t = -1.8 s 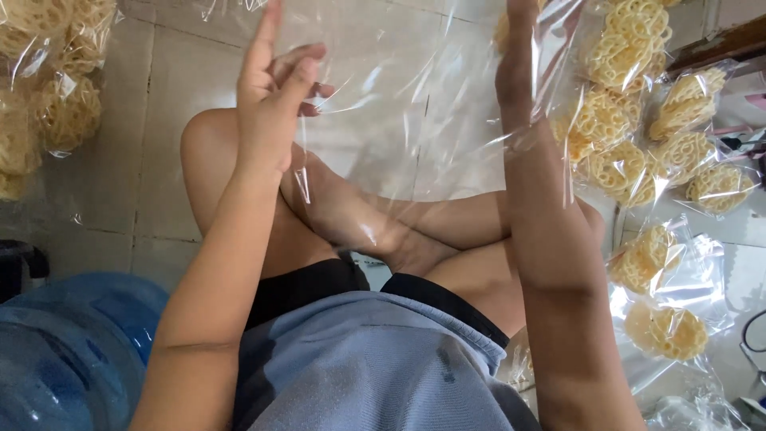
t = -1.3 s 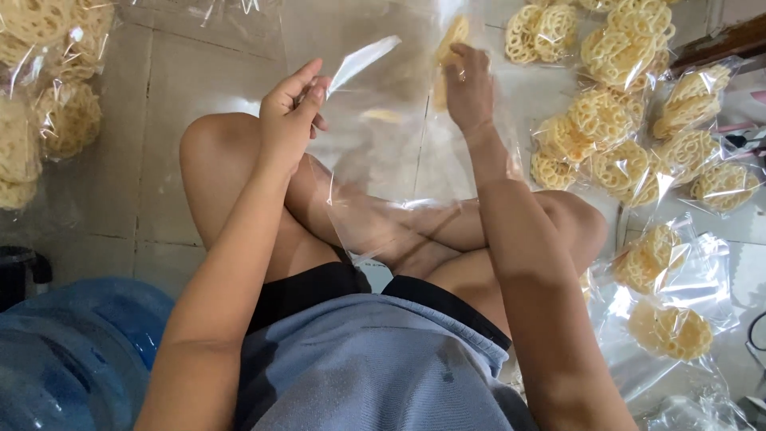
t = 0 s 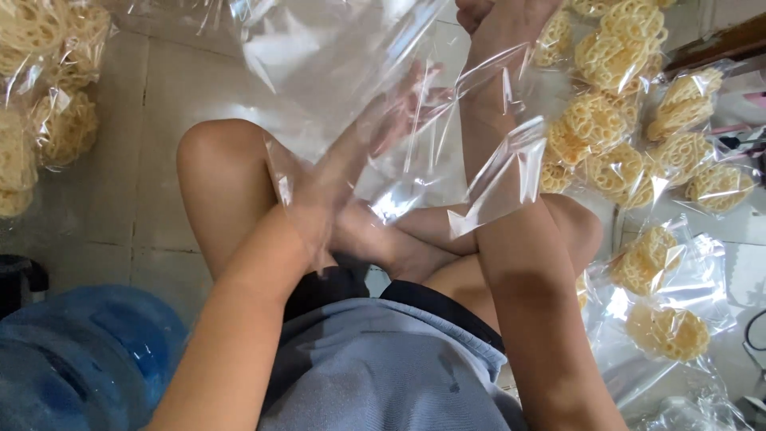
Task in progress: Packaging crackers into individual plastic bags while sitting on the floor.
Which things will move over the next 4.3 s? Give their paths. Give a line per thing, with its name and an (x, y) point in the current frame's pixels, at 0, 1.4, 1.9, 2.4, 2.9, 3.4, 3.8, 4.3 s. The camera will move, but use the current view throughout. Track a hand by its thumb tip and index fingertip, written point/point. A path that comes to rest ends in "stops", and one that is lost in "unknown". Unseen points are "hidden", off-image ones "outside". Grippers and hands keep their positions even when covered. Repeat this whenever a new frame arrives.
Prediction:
large clear plastic bag: (389, 108) (390, 108) (435, 121) (403, 68) (388, 77) (387, 66) (398, 63) (430, 76)
small packet of yellow crackers: hidden (544, 42) (494, 12) outside (451, 11) outside outside outside
right hand: outside (559, 82)/(509, 77) outside (477, 36)/(472, 37) (448, 46)/(463, 57) (439, 23)/(454, 19) (467, 7)/(465, 13) (496, 0)/outside

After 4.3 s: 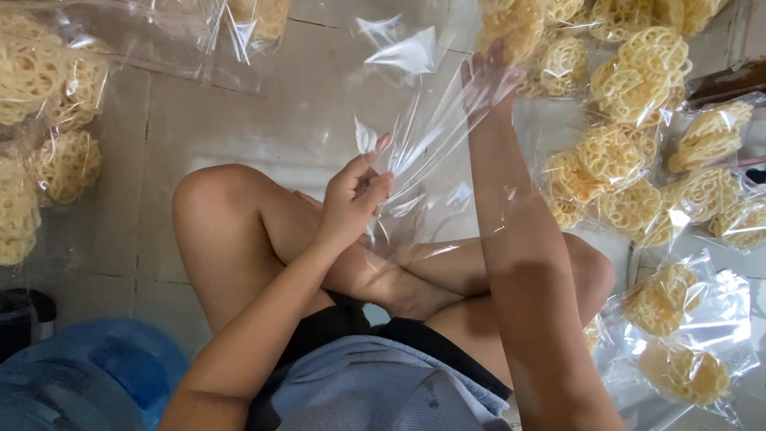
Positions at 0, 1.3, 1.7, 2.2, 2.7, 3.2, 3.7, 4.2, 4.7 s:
large clear plastic bag: (437, 126) (422, 157) (443, 138) (485, 183) (465, 205) (392, 189) stops
small packet of yellow crackers: (512, 26) (475, 55) (474, 55) (463, 66) stops
small packet of yellow crackers: (598, 159) (598, 159) (598, 159) (598, 159) (598, 159) (649, 183) (409, 188) (400, 212) (409, 244)
left hand: (387, 182)/(386, 153) (335, 143)/(345, 132) (333, 148)/(343, 136) (333, 150)/(329, 140) (339, 153)/(298, 135) (336, 171)/(302, 136) (392, 228)/(389, 204) (400, 272)/(385, 216) (394, 275)/(399, 239)
right hand: (503, 50)/(502, 46) (467, 114)/(496, 111) (482, 82)/(477, 94) (447, 188)/(468, 159) (565, 234)/(629, 184) (661, 228)/(679, 218) (446, 276)/(479, 232) (425, 285)/(455, 235) (435, 274)/(433, 253)

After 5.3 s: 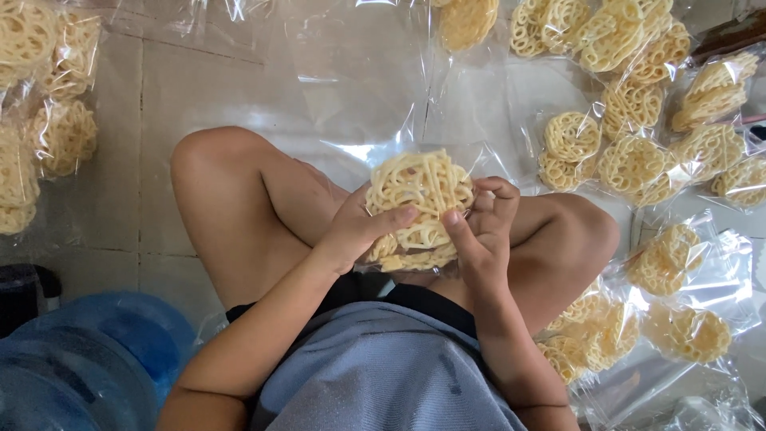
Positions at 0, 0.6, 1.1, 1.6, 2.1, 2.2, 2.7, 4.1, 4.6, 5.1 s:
large clear plastic bag: (401, 84) (401, 84) (401, 84) (401, 84) (409, 102) (413, 106) (430, 104) (399, 81) (381, 72) (390, 73)
small packet of yellow crackers: (418, 206) (377, 157) (561, 126) (614, 153) (527, 223) (534, 222) (501, 197) (428, 2) (403, 12) (417, 11)
left hand: (410, 218)/(411, 186) (376, 153)/(352, 152) (405, 212)/(401, 155) (375, 200)/(376, 151) (417, 165)/(423, 122) (423, 155)/(426, 125) (452, 127)/(453, 105) (376, 133)/(391, 130) (289, 71)/(287, 58) (313, 77)/(309, 40)
right hand: (446, 215)/(481, 185) (392, 249)/(414, 199) (577, 177)/(572, 173) (632, 206)/(626, 179) (590, 238)/(586, 214) (591, 245)/(580, 226) (537, 237)/(526, 218) (415, 22)/outside (379, 28)/outside (410, 18)/outside

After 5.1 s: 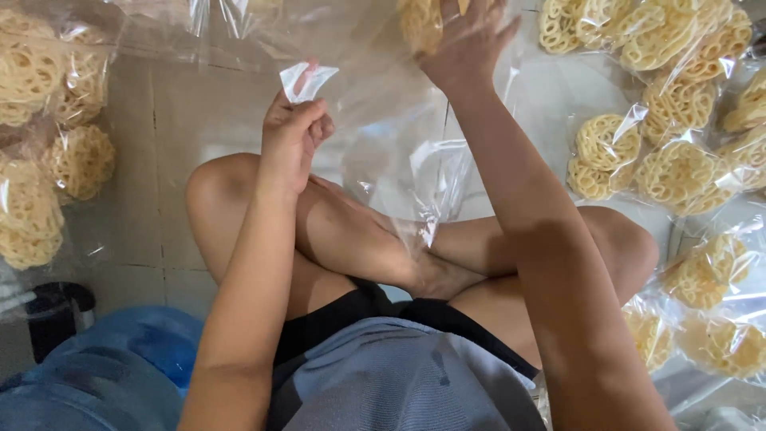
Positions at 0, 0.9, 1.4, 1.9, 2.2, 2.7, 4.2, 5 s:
large clear plastic bag: (395, 108) (395, 103) (396, 101) (394, 100) (404, 100) (402, 75) stops
small packet of yellow crackers: (429, 24) (435, 12) (430, 4) (431, 1) outside stops
left hand: (319, 106)/(314, 68) (318, 91)/(338, 84) (345, 115)/(346, 94) (340, 108)/(339, 79) (332, 96)/(336, 78) (333, 95)/(337, 88) stops
right hand: (421, 31)/outside (416, 23)/outside (442, 9)/outside (446, 7)/outside (453, 34)/(447, 2) (454, 209)/(453, 182) (476, 187)/(477, 177) (643, 198)/(652, 179)

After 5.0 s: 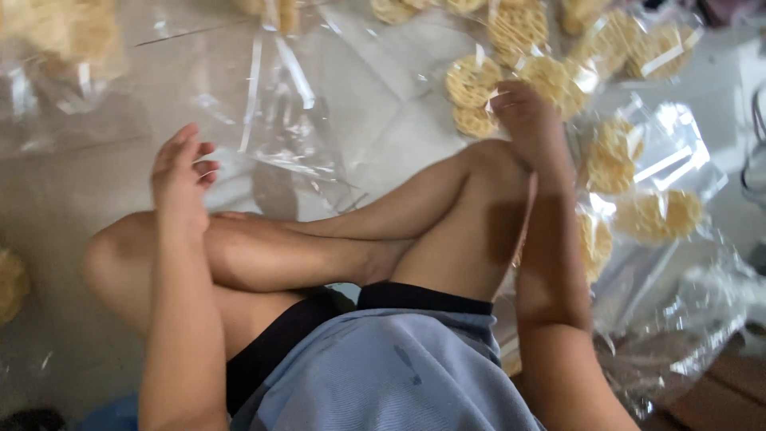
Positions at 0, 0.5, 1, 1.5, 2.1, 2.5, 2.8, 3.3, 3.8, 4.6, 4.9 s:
small packet of yellow crackers: (659, 214) (687, 206) (732, 210) (542, 34) (290, 154) (276, 184) (274, 185) (276, 183) (401, 54) (389, 55) (381, 53)
left hand: (191, 142)/(190, 129) (189, 142)/(193, 128) (187, 143)/(191, 128) (189, 146)/(188, 131) (261, 182)/(266, 174) (273, 197)/(262, 155) (274, 194)/(265, 156) (261, 185)/(261, 168) (311, 150)/(300, 124) (284, 188)/(287, 154) (286, 174)/(283, 161)
right hand: (497, 115)/(497, 95) (638, 211)/(706, 207) (726, 215)/(734, 221) (592, 78)/(603, 60) (358, 115)/(340, 107) (316, 149)/(315, 137) (314, 148)/(314, 136) (317, 165)/(309, 135) (444, 60)/(421, 57) (435, 59)/(411, 65) (431, 66)/(423, 55)

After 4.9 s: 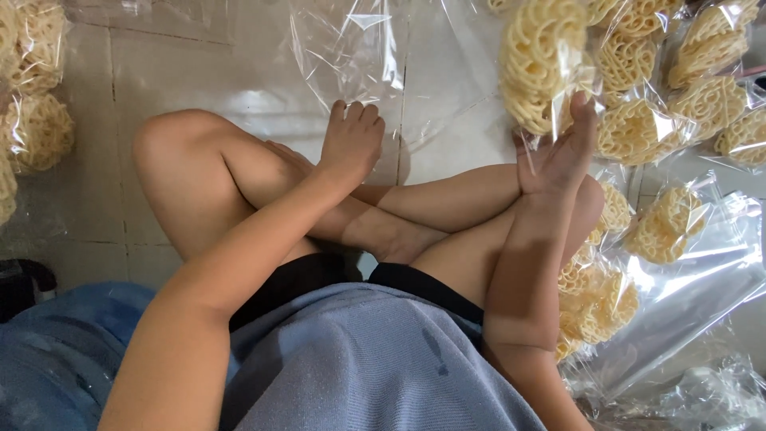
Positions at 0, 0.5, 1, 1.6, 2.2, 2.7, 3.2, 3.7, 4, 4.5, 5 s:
large clear plastic bag: (371, 60) (376, 61) (357, 38) (319, 7) (371, 17) (386, 25) (385, 23) (386, 30) (396, 28) (421, 35) (421, 39)
small packet of yellow crackers: (545, 62) (476, 119) (407, 18) outside outside outside outside stops
left hand: (371, 140)/(373, 126) (374, 108)/(369, 113) (405, 133)/(399, 130) (389, 126)/(372, 114) (337, 69)/(354, 69) (325, 68)/(345, 86) (335, 62)/(355, 86) (334, 58)/(352, 85) (342, 62)/(357, 85) (351, 76)/(364, 98) (353, 78)/(365, 97)
right hand: (581, 94)/(570, 78) (514, 116)/(505, 112) (424, 47)/(443, 31) outside outside outside outside outside (438, 128)/(440, 107) (449, 140)/(458, 121) (458, 141)/(464, 125)

